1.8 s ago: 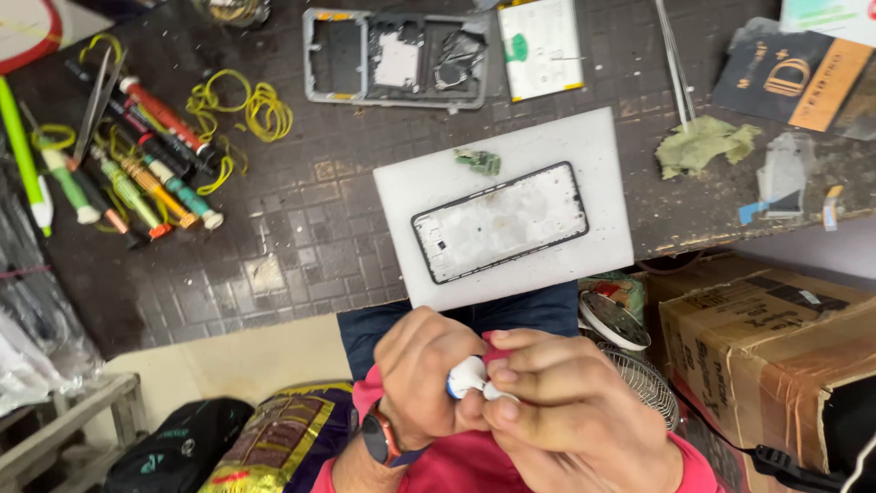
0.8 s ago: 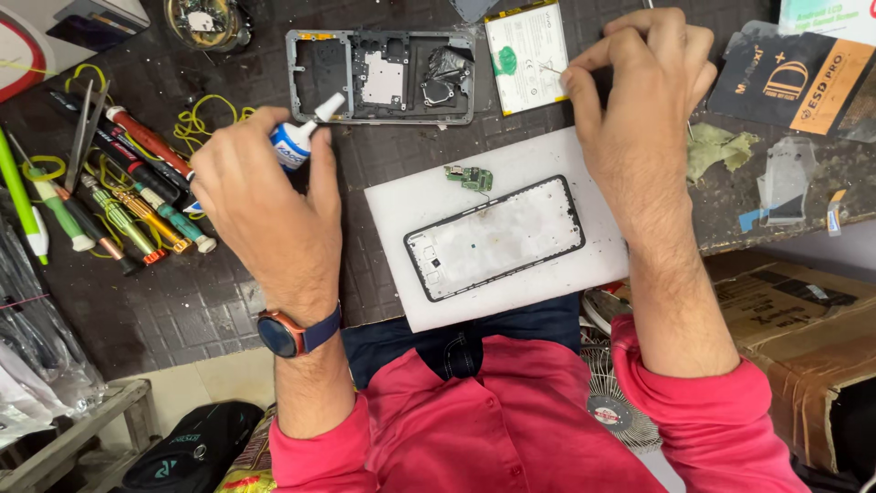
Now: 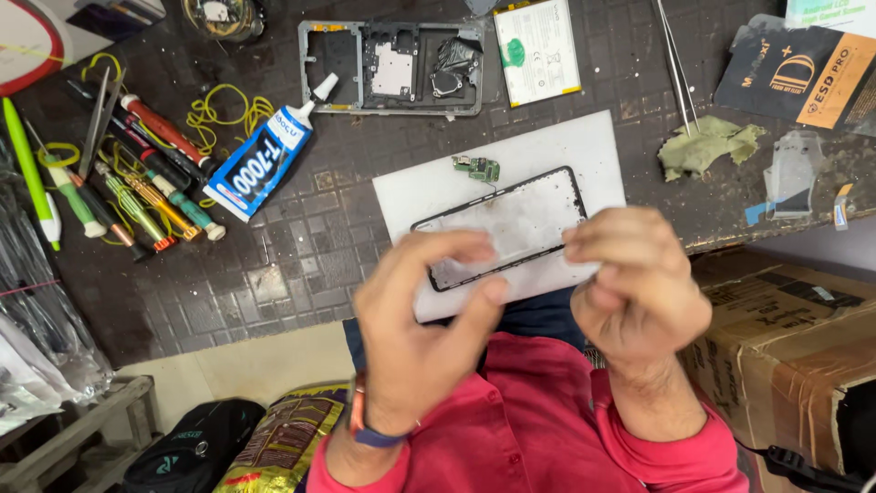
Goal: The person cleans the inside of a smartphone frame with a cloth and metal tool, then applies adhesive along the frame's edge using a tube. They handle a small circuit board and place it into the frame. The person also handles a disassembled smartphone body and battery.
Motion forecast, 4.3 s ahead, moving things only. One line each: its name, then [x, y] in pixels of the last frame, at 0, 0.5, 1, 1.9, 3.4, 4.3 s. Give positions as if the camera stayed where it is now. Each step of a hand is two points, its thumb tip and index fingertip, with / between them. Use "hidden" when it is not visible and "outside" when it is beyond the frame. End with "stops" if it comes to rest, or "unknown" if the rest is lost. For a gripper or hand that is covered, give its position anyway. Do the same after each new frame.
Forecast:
tiny thin metal strip: [566, 183] [573, 361] [572, 346] [565, 311] hidden [603, 221]
left hand: [489, 276]/[468, 240] [582, 376]/[555, 350] [554, 343]/[540, 334] [552, 313]/[543, 304] [537, 208]/[519, 177] [595, 192]/[571, 192]
right hand: [582, 264]/[605, 259] [556, 325]/[614, 344] [569, 353]/[614, 324] [559, 300]/[588, 292] [598, 226]/[605, 228] [615, 221]/[626, 237]

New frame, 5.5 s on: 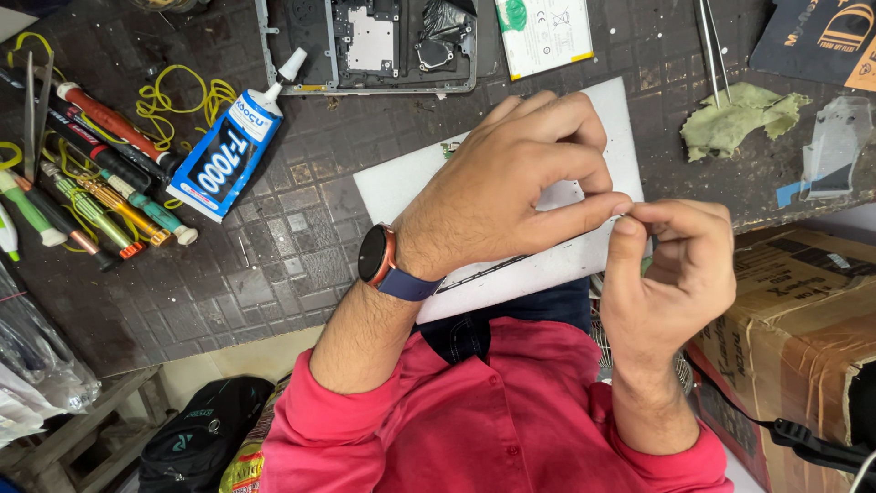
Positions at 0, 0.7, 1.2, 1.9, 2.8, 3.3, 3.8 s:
tiny thin metal strip: [623, 215] [595, 191] [592, 184] [592, 184] hidden hidden hidden
left hand: [618, 213]/[581, 205] [588, 153]/[575, 137] [583, 157]/[570, 144] [588, 171]/[569, 145] stops
right hand: [624, 210]/[641, 214] [603, 205]/[613, 203] [600, 201]/[607, 195] [599, 196]/[607, 193] [599, 215]/[606, 209] [599, 214]/[607, 201] [598, 211]/[600, 203]

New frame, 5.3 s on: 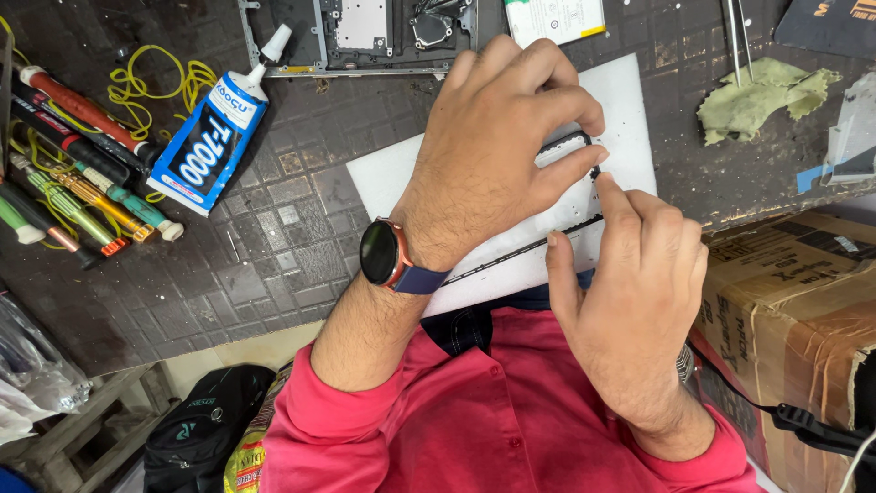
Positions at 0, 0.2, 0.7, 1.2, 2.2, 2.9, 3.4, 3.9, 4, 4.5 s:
left hand: [597, 158]/[585, 134] [589, 149]/[587, 132] [586, 159]/[586, 137] [594, 160]/[587, 135] [598, 163]/[586, 134] [597, 163]/[585, 134] [592, 138]/[590, 128] [592, 155]/[590, 131] stops
right hand: [556, 235]/[608, 181] [551, 238]/[609, 179] [540, 240]/[608, 177] [539, 243]/[610, 178] [577, 257]/[626, 196] [577, 251]/[608, 188] stops

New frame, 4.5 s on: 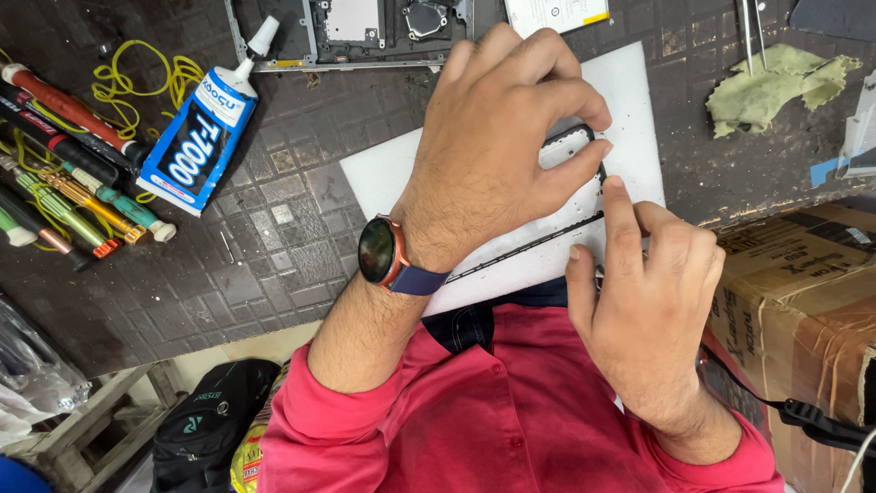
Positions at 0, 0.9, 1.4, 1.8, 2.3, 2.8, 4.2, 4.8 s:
left hand: [602, 149]/[593, 130] [609, 161]/[599, 131] [607, 163]/[597, 130] [609, 164]/[596, 131] [612, 167]/[600, 134] [609, 164]/[598, 132] [605, 135]/[595, 124] [593, 147]/[600, 130]
right hand: [580, 250]/[616, 184] [579, 254]/[615, 190] [580, 263]/[622, 202] [633, 207]/[639, 192] [629, 179]/[627, 170] [622, 180]/[626, 170] [609, 209]/[603, 178] [612, 202]/[613, 194]

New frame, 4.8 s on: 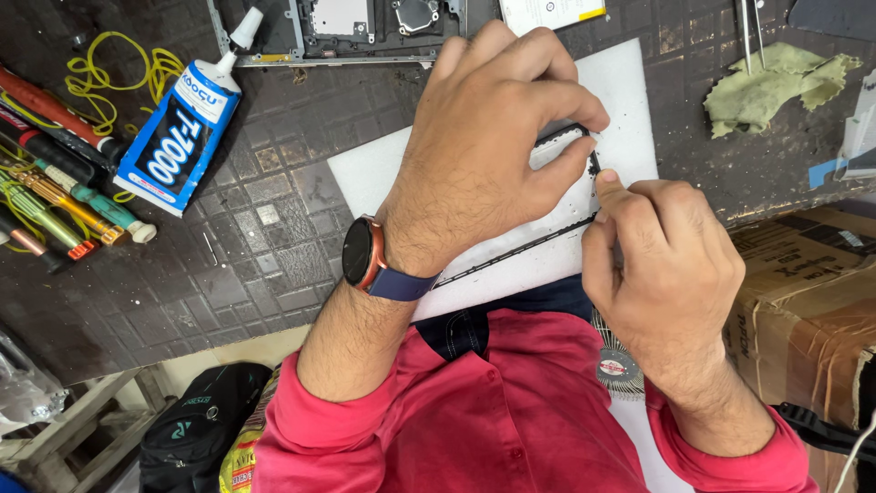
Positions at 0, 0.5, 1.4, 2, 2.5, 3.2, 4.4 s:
left hand: [588, 148]/[595, 130] [596, 160]/[590, 131] [597, 153]/[590, 131] [593, 149]/[590, 132] [597, 148]/[589, 135] [600, 178]/[591, 135] [600, 146]/[590, 131]
right hand: [608, 204]/[608, 195] [606, 207]/[607, 192] [596, 224]/[605, 190] [593, 229]/[605, 197] [597, 230]/[610, 203] [616, 214]/[623, 196] [666, 160]/[654, 174]

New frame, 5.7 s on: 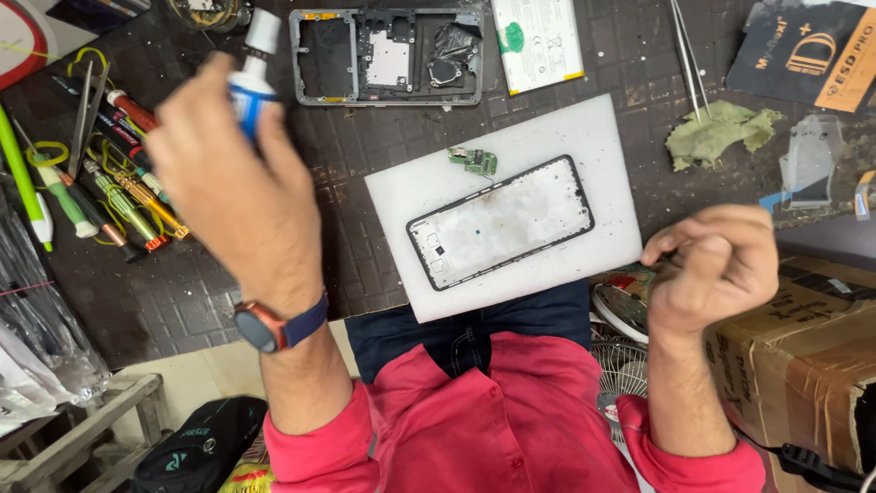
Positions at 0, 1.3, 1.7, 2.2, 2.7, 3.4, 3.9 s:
blue and white T-7000 glue tube: [235, 126] [678, 362] [668, 352] [716, 372] [800, 225] [734, 240] [715, 239]
white glue tube cap: [263, 32] [530, 406] [487, 354] [440, 295] [399, 243] hidden hidden
left hand: [269, 115]/[215, 55] [566, 421]/[561, 371] [579, 407]/[604, 416] [556, 412]/[561, 413] [431, 230]/[429, 215] [441, 211]/[448, 176] [444, 211]/[450, 176]
right hand: [715, 232]/[694, 234] [742, 351]/[657, 338] [731, 322]/[655, 350] [783, 329]/[708, 335] [821, 257]/[768, 251] [766, 239]/[734, 233] [737, 241]/[716, 236]

